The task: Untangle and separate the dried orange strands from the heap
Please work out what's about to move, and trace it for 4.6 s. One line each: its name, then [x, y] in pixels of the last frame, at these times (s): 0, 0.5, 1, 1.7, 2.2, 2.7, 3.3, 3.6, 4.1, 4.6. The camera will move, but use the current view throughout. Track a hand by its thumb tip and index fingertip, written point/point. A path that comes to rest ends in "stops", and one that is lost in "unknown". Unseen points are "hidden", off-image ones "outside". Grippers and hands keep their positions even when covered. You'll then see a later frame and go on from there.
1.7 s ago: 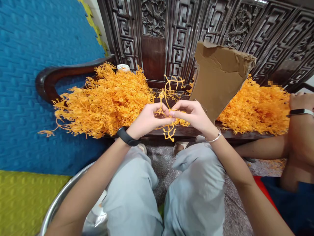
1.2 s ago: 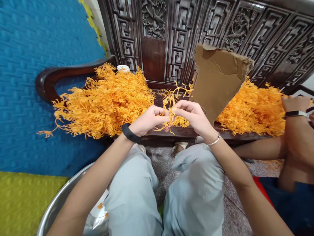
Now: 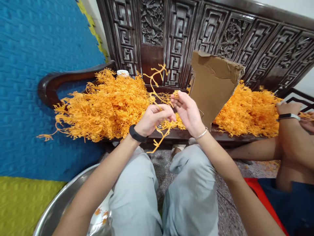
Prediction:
sparse branching orange stem: [158, 111] [163, 116] [157, 126] [150, 138] [149, 139] [149, 138] hidden hidden hidden hidden
left hand: [175, 114]/[171, 120] [168, 116]/[169, 131] unknown
right hand: [179, 92]/[175, 96] [177, 111]/[180, 110] [177, 116]/[176, 116] [185, 108]/[183, 107] [163, 122]/[160, 117] [169, 122]/[172, 125] [182, 84]/[183, 88] [170, 105]/[171, 100] [161, 107]/[161, 102] [120, 97]/[124, 100]

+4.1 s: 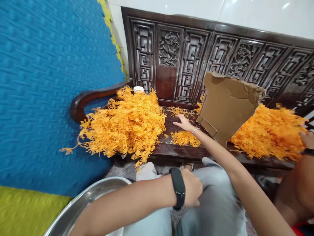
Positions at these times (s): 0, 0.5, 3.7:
left hand: [201, 205]/[195, 190] [187, 172]/[185, 169] [123, 117]/[122, 118]
right hand: [174, 122]/[174, 117] [138, 113]/[141, 116] [216, 0]/outside

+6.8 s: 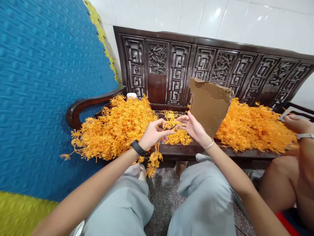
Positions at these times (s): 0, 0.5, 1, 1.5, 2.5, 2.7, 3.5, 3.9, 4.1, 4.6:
leafy orange sprig bunch: [161, 138] [159, 139] [157, 139] [174, 140] [161, 145] [160, 144] [174, 144] [163, 149] [156, 148] [159, 148]
left hand: [177, 133]/[167, 129] [172, 136]/[161, 136] [172, 124]/[172, 125] [181, 124]/[183, 126] [174, 132]/[166, 130] [173, 133]/[168, 127] [176, 132]/[172, 128] [175, 130]/[173, 131] [172, 129]/[171, 128] [173, 129]/[172, 128]
right hand: [187, 112]/[179, 120] [168, 127]/[169, 122] [170, 126]/[170, 121] [179, 118]/[180, 119] [173, 129]/[174, 128] [172, 128]/[173, 127] [174, 127]/[173, 122] [173, 126]/[173, 116] [172, 127]/[172, 113] [171, 127]/[174, 124]

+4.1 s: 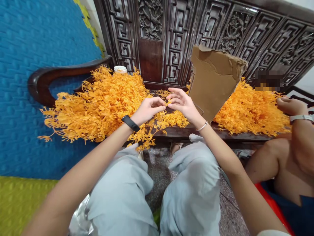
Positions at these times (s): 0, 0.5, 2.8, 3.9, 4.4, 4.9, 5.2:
leafy orange sprig bunch: [149, 130] [152, 131] [176, 105] [157, 87] [142, 92] [176, 162] [180, 180]
left hand: [168, 109]/[166, 108] [169, 109]/[168, 107] [171, 77]/[178, 72] [146, 66]/[150, 51] [126, 66]/[118, 32] [200, 165]/[201, 169] [190, 199]/[188, 200]
right hand: [168, 106]/[169, 90] [167, 107]/[171, 103] unknown

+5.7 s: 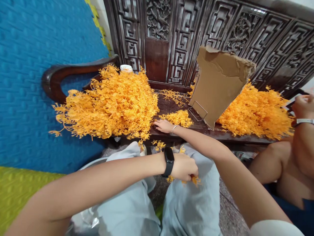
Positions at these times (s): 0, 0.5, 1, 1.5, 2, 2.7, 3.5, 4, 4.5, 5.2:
leafy orange sprig bunch: [181, 165] [181, 168] [180, 166] [181, 166] [181, 165] [184, 166] [184, 166] [176, 149] [164, 138] [164, 135]
small pile of orange tufts: [179, 118] [179, 118] [181, 118] [185, 117] [185, 117] [186, 117] [187, 116] [191, 110] stops
left hand: [190, 178]/[189, 181] [189, 177]/[188, 179] [189, 176]/[188, 179] [189, 176]/[188, 177] [186, 174]/[186, 176] [188, 174]/[187, 176] [188, 173]/[186, 175] [187, 142]/[184, 144] [183, 122]/[174, 127] [179, 121]/[175, 126]
right hand: [156, 128]/[153, 125] [156, 128]/[154, 123] [163, 126]/[161, 121] [171, 122]/[171, 120] [163, 120]/[161, 118] [177, 119]/[174, 118] [178, 122]/[176, 123] [173, 114]/[172, 115] unknown

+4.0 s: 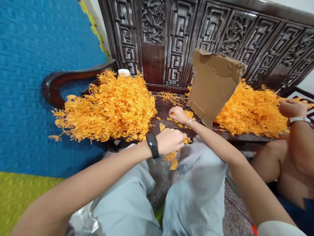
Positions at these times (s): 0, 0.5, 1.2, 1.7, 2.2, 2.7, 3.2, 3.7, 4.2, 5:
leafy orange sprig bunch: [173, 149] [160, 139] [160, 136] [162, 132] [163, 130] [162, 126] [159, 123] stops
left hand: [183, 142]/[180, 144] [179, 123]/[170, 127] [174, 121]/[171, 127] [178, 118]/[175, 123] [178, 115]/[176, 121] [171, 98]/[175, 114] [167, 92]/[173, 107] [171, 104]/[168, 103] [170, 101]/[165, 98] [170, 103]/[167, 101]

